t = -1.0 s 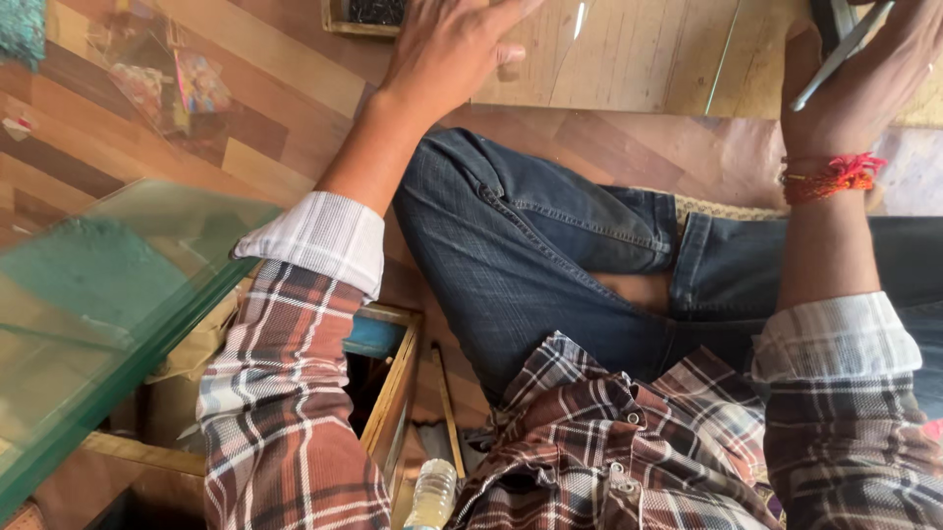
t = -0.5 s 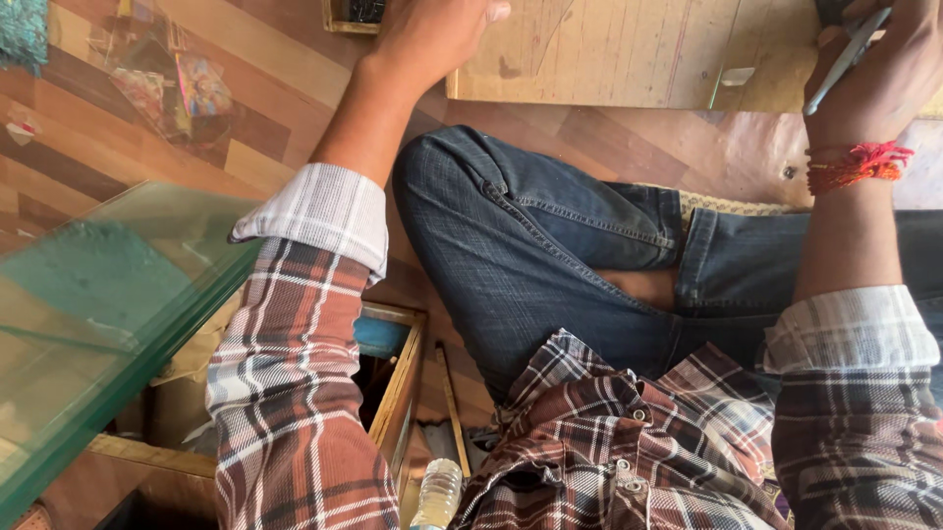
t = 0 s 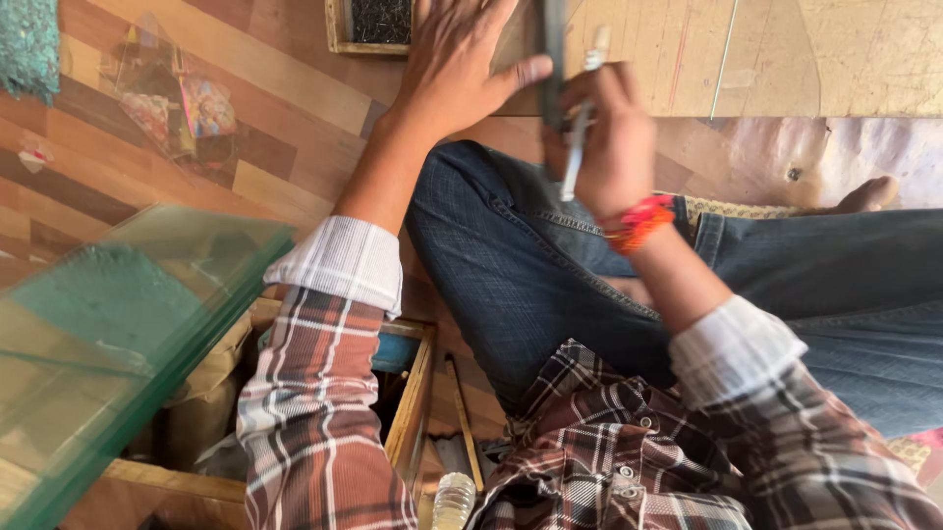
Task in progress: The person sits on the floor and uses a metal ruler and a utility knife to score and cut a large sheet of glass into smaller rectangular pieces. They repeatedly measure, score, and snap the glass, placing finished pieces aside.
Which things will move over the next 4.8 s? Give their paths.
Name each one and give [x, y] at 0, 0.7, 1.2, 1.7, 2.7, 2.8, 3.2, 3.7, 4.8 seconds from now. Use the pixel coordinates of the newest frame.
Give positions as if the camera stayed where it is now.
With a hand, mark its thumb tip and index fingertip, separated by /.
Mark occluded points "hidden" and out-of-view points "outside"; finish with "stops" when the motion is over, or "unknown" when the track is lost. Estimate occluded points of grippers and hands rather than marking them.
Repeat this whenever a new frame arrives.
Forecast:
dark metal ruler: [553, 62] [533, 90] [534, 80] [540, 80] [749, 3] outside outside outside [638, 61]
pen-shaped metal glass cutter: [584, 115] [586, 99] [606, 61] [628, 19] [786, 60] [907, 24] [751, 79] [852, 30] [662, 137]
small clear glass pane: [516, 62] [516, 62] [516, 62] [516, 62] [533, 41] [535, 39] [619, 137] [583, 53] [585, 53]
left hand: [550, 76]/outside [551, 114]/outside stops
right hand: [560, 125]/[578, 99] [575, 95]/[577, 85] unknown

